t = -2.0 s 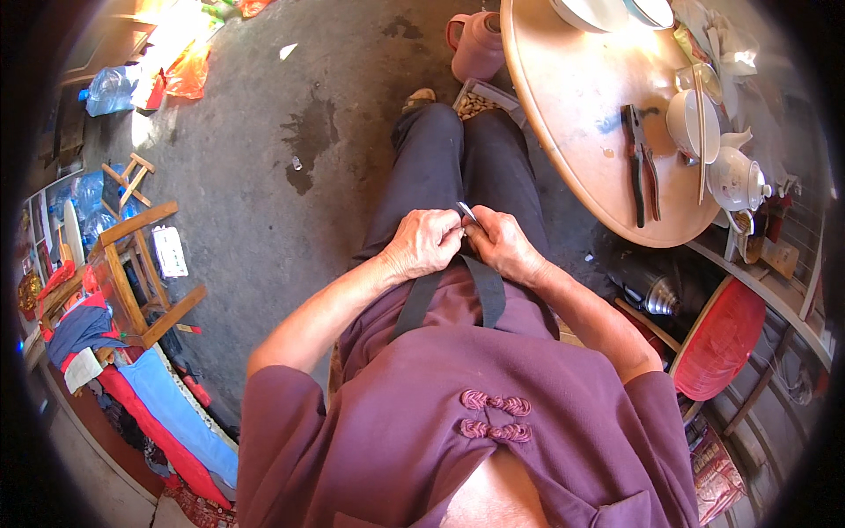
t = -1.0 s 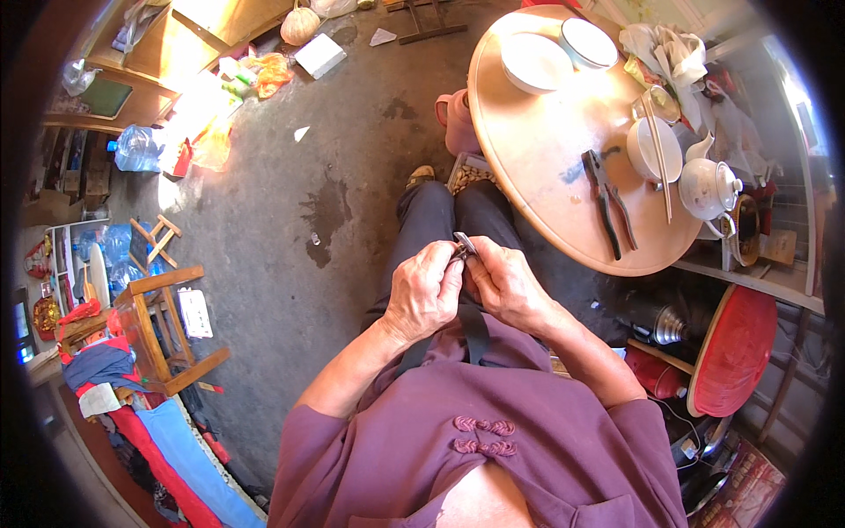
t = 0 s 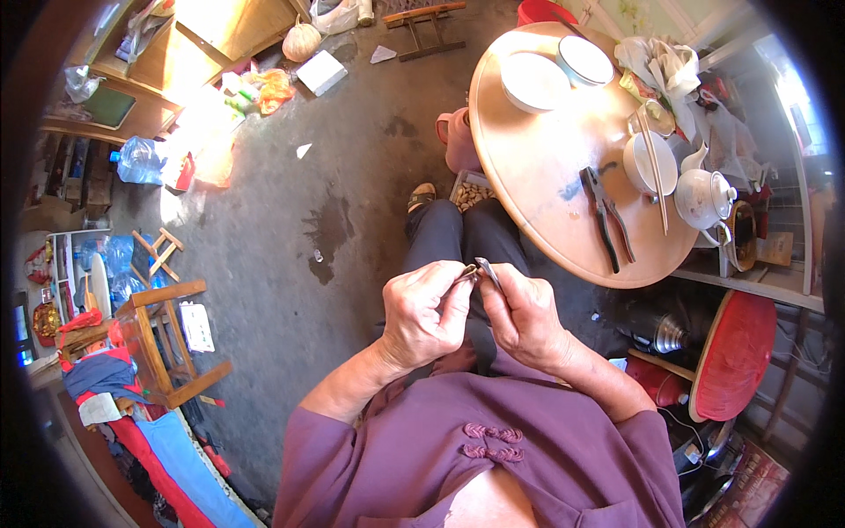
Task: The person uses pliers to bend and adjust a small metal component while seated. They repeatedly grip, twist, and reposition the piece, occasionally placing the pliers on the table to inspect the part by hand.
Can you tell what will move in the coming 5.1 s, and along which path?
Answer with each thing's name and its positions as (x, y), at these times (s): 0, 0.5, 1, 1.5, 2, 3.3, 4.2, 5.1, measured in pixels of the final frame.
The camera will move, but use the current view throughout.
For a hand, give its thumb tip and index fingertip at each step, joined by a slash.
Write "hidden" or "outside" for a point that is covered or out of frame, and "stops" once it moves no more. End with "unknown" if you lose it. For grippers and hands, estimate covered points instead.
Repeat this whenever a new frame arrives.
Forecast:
small metal clip component: (466, 273) (465, 262) (467, 260) (472, 255) (472, 249) (479, 263) (493, 266) (501, 271)
slim silver metal tool: (487, 272) (479, 273) (477, 271) (484, 275) (505, 268) (497, 265) (514, 271) (527, 276)
left hand: (464, 279)/(464, 277) (460, 268)/(460, 264) (456, 268)/(457, 260) (464, 265)/(462, 254) (467, 257)/(464, 251) (482, 271)/(475, 272) (495, 274)/(488, 277) (502, 277)/(497, 283)
right hand: (483, 289)/(484, 282) (483, 288)/(488, 281) (478, 290)/(485, 248) (496, 286)/(488, 258) (500, 279)/(504, 260) (515, 267)/(487, 252) (529, 279)/(503, 258) (540, 285)/(515, 266)

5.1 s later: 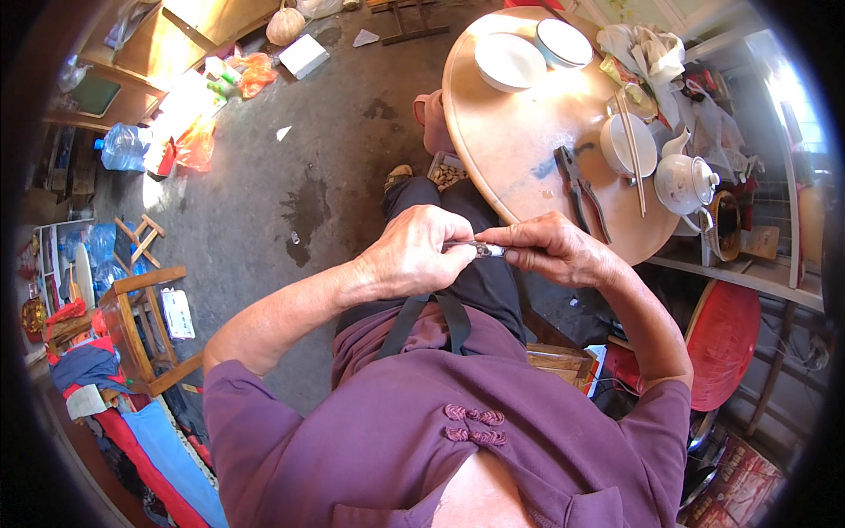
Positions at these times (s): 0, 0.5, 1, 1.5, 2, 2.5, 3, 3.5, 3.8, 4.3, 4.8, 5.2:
small metal clip component: (466, 244) (477, 253) (478, 244) (484, 231) (480, 253) (495, 264) (499, 268) (499, 261) (497, 254) (488, 225) (487, 219) (503, 218)
slim silver metal tool: (492, 249) (497, 258) (536, 217) (516, 233) (502, 262) (522, 287) (535, 289) (544, 281) (539, 280) (525, 245) (506, 229) (520, 221)
left hand: (467, 250)/(462, 257) (478, 259)/(467, 267) (474, 246)/(468, 249) (476, 238)/(475, 233) (468, 263)/(469, 255) (485, 272)/(485, 264) (489, 275)/(480, 273) (492, 270)/(484, 265) (487, 263)/(486, 255) (480, 233)/(474, 226) (481, 226)/(467, 225) (494, 231)/(481, 226)
right hand: (507, 259)/(480, 239) (516, 260)/(487, 244) (532, 239)/(523, 233) (493, 242)/(486, 227) (497, 270)/(492, 240) (505, 283)/(504, 254) (509, 283)/(509, 257) (507, 269)/(512, 255) (509, 274)/(511, 250) (502, 258)/(513, 235) (515, 243)/(522, 228) (532, 232)/(533, 213)

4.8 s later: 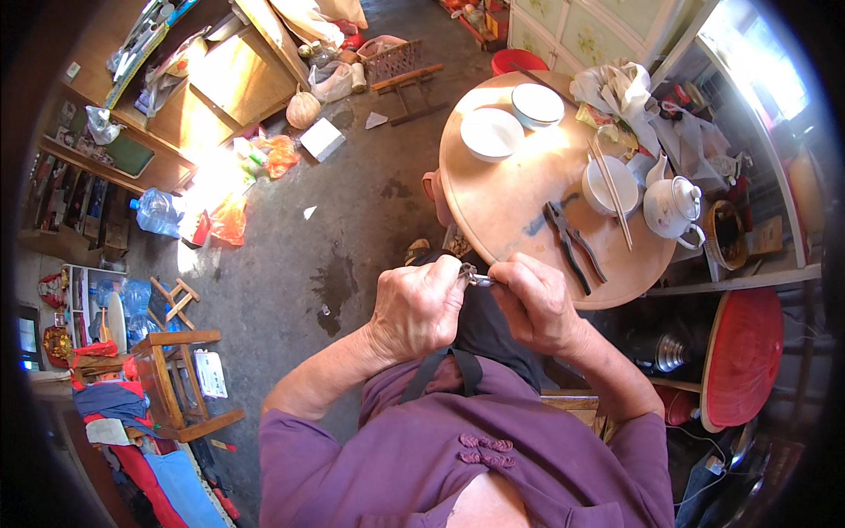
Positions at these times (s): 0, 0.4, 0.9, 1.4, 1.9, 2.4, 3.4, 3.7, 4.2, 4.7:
small metal clip component: (466, 273) (484, 272) (490, 271) (495, 271) (499, 297) (504, 315) (498, 299) (495, 285) (498, 290) (496, 270)
slim silver metal tool: (483, 280) (496, 272) (502, 276) (534, 259) (520, 315) (521, 334) (531, 310) (543, 293) (522, 272) (513, 257)
left hand: (463, 279)/(451, 280) (477, 283)/(466, 281) (484, 283)/(474, 281) (479, 280)/(475, 274) (481, 295)/(482, 285) (485, 321)/(498, 294) (488, 305)/(484, 305) (479, 289)/(484, 286) (474, 288)/(483, 271) (473, 274)/(488, 251)
right hand: (494, 290)/(494, 277) (508, 280)/(505, 264) (518, 279)/(510, 267) (519, 274)/(514, 265) (509, 308)/(506, 281) (507, 335)/(508, 298) (504, 317)/(507, 299) (515, 300)/(517, 287) (511, 280)/(503, 299) (503, 267)/(499, 292)

